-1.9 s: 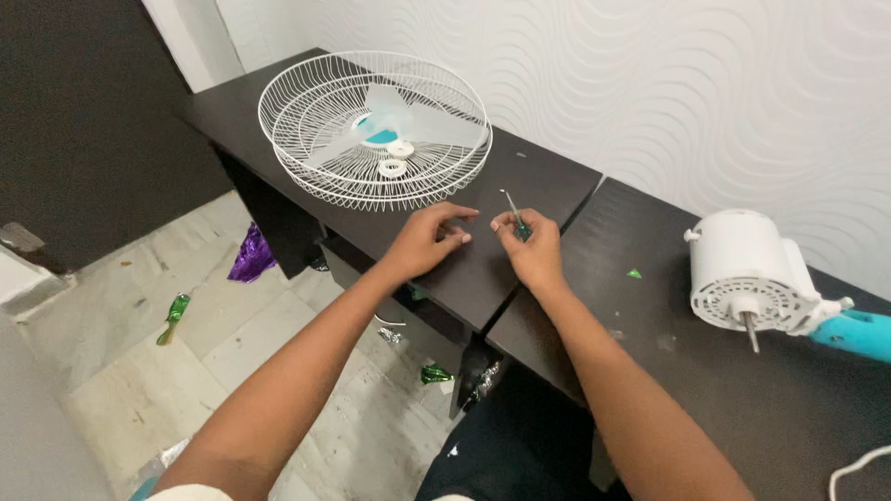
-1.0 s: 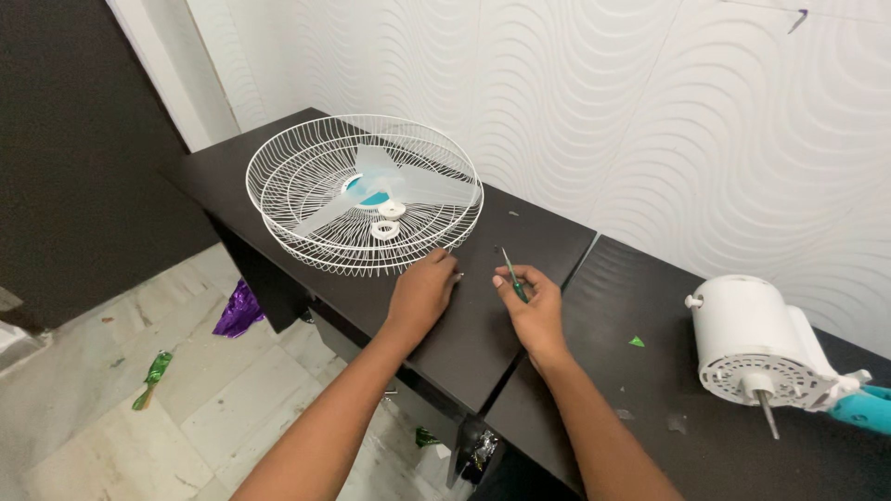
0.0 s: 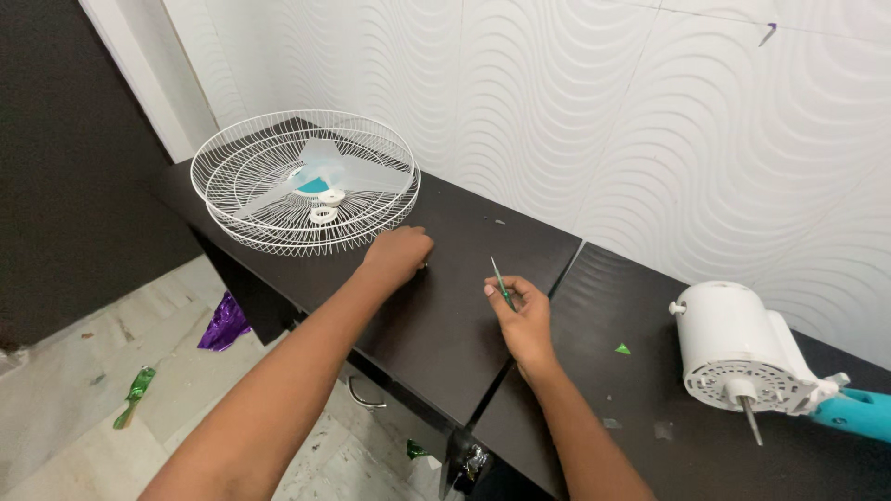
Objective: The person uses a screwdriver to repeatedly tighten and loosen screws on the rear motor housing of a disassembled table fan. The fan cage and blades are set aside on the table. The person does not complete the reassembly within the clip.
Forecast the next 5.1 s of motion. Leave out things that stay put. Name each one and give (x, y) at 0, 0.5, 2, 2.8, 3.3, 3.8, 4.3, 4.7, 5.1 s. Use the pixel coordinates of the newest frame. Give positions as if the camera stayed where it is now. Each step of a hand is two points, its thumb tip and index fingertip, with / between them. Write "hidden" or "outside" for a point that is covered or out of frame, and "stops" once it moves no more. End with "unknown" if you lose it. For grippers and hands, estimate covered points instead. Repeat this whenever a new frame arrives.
green-handled screwdriver: (503, 287) (501, 288) (698, 426) (825, 481) (812, 463) (781, 449) (790, 475) (829, 462) (821, 462)
teal fan body with white motor housing: (846, 411) (846, 411) (846, 411) (846, 411) outside outside outside outside outside
small metal screw: (426, 264) (424, 262) (476, 300) stops
left hand: (417, 260)/(417, 257) (413, 267)/(413, 243) (412, 268)/(418, 230) (698, 424)/(726, 350) (747, 453)/(803, 386) (721, 439)/(763, 348) (751, 444)/(772, 349) (734, 426)/(732, 324) (745, 432)/(727, 314)
right hand: (487, 287)/(485, 283) (486, 289)/(483, 285) (675, 431)/(667, 411) (803, 457)/(796, 447) (791, 438)/(798, 443) (762, 434)/(749, 453) (766, 449)/(764, 467) (819, 457)/(806, 430) (804, 451)/(807, 421)

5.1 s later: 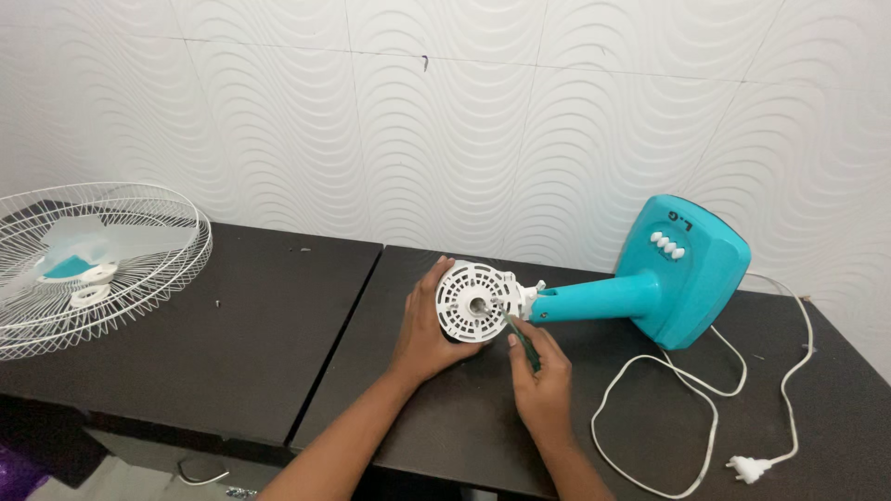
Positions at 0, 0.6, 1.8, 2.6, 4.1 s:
green-handled screwdriver: (522, 341) (525, 349) (530, 355) (530, 352) (512, 322)
left hand: (485, 341)/(446, 262) (476, 343)/(456, 270) (478, 342)/(463, 274) stops

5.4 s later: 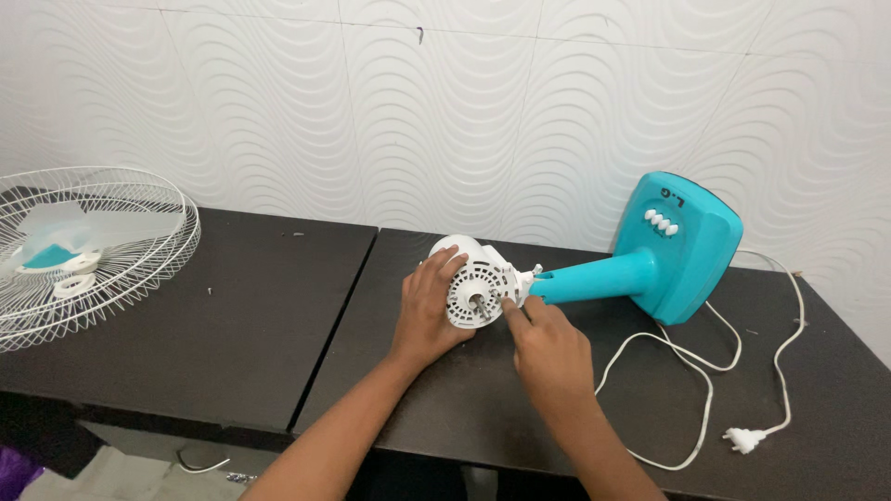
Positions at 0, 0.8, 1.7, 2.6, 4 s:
right hand: (522, 330)/(506, 300) (504, 314)/(505, 301) (505, 315)/(513, 304) (511, 314)/(511, 299) (511, 307)/(516, 296)

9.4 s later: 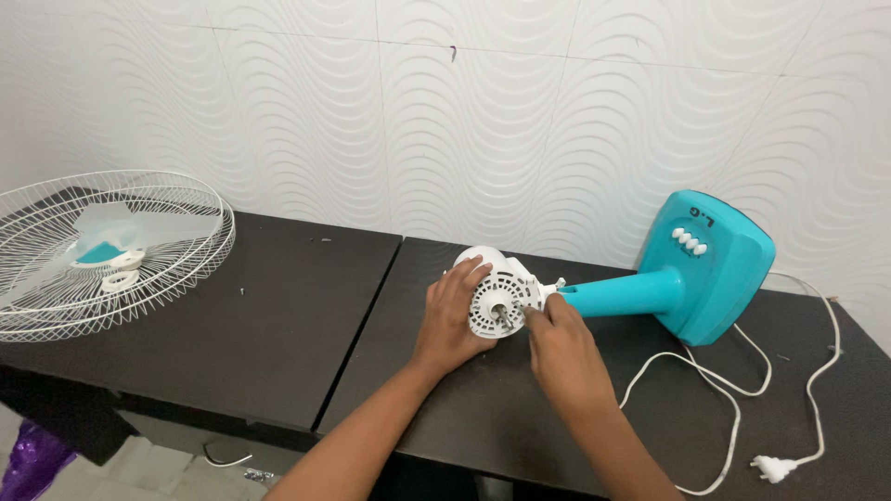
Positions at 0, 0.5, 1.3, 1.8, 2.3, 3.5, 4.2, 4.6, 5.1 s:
right hand: (532, 331)/(526, 309) (529, 318)/(542, 323) (529, 326)/(532, 303) (532, 330)/(527, 311) (521, 318)/(534, 312) (524, 317)/(538, 324) (535, 324)/(533, 310) (526, 315)/(538, 321) (537, 330)/(531, 312)

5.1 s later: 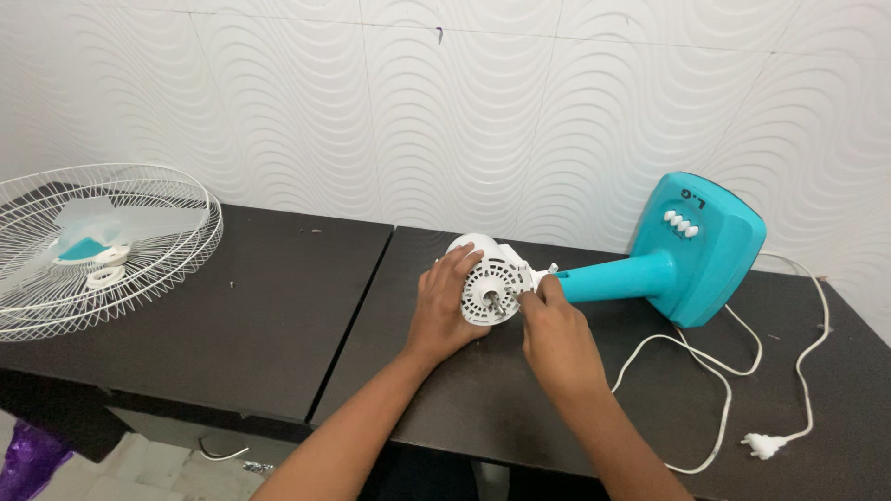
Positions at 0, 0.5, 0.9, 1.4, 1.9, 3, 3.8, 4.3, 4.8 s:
right hand: (530, 318)/(524, 300) (519, 303)/(529, 308) (531, 314)/(522, 299) (519, 308)/(527, 310) (517, 309)/(530, 301) (521, 312)/(522, 302) (532, 318)/(517, 298) (518, 311)/(525, 310) (512, 312)/(523, 302)

